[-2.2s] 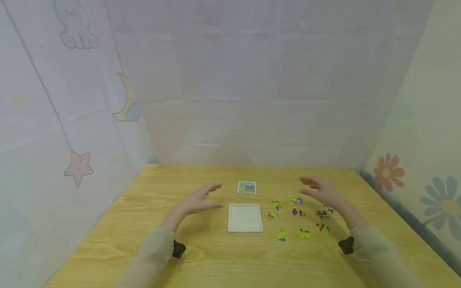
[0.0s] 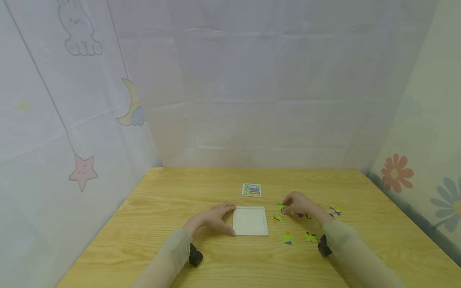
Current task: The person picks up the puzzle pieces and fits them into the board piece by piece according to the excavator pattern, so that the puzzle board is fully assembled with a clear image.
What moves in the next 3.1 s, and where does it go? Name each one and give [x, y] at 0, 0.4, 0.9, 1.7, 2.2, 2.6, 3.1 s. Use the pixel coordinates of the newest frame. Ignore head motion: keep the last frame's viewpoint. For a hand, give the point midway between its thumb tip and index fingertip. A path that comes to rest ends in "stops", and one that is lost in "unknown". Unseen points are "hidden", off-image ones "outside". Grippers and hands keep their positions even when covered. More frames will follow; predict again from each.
green corner puzzle piece with excavator arm: [282, 208] [282, 205] [281, 200] [272, 201] [269, 202] [263, 205] [259, 205]
right hand: [276, 208] [280, 205] [278, 198] [268, 198] [264, 198] [259, 200] [254, 200]

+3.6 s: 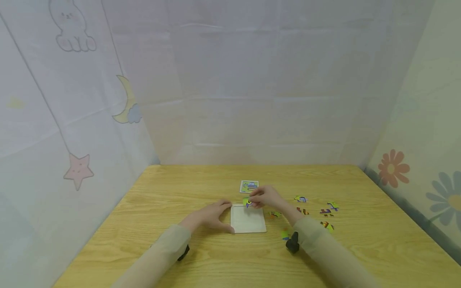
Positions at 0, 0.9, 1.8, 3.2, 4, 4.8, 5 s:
green corner puzzle piece with excavator arm: [246, 202] [238, 207] stops
right hand: [243, 199] [235, 204] [234, 207] [234, 212] [236, 205] [256, 193] [262, 190]

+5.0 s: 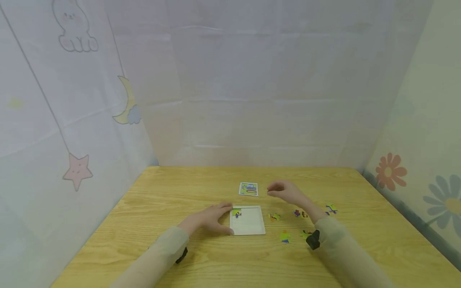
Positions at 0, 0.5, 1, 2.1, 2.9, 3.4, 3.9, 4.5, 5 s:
green edge puzzle piece with blue cab window: [299, 201] [299, 201] [299, 201] [299, 202] [300, 200] [300, 197] [293, 189] [279, 190] [270, 192]
right hand: [262, 192] [278, 188] [288, 188] [293, 200] [297, 201] [296, 195] [290, 188] [277, 188] [268, 190]

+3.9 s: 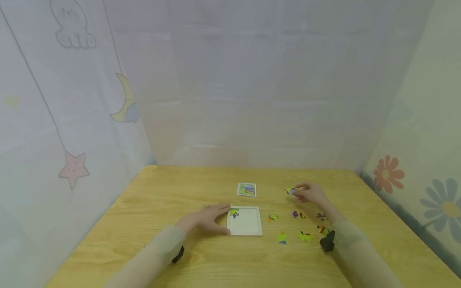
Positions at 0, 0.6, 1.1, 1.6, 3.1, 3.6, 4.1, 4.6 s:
green edge puzzle piece with blue cab window: [291, 190] [277, 191] [268, 193] [259, 196] [243, 210] stops
right hand: [288, 189] [275, 189] [266, 191] [257, 194] [241, 207] [241, 208] stops

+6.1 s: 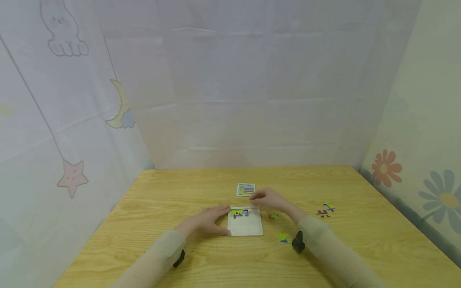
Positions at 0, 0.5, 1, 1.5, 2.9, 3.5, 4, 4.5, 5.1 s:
green corner puzzle piece with purple cab edge: [328, 206] [328, 206] [328, 206] [328, 206] [328, 206] [329, 206] [329, 207] [331, 204] [324, 198]
right hand: [245, 201] [258, 194] [273, 191] [292, 190] [320, 195] [322, 203] [324, 207] [327, 205] [320, 194]

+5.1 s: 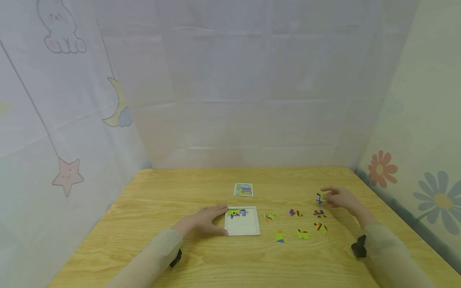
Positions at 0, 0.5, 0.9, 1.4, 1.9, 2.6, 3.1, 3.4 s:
green corner puzzle piece with purple cab edge: [320, 198] [308, 196] [298, 196] [285, 198] [275, 198] [259, 203] [254, 206] [252, 211]
right hand: [317, 195] [304, 192] [294, 192] [281, 194] [272, 195] [255, 200] [250, 203] [249, 207]

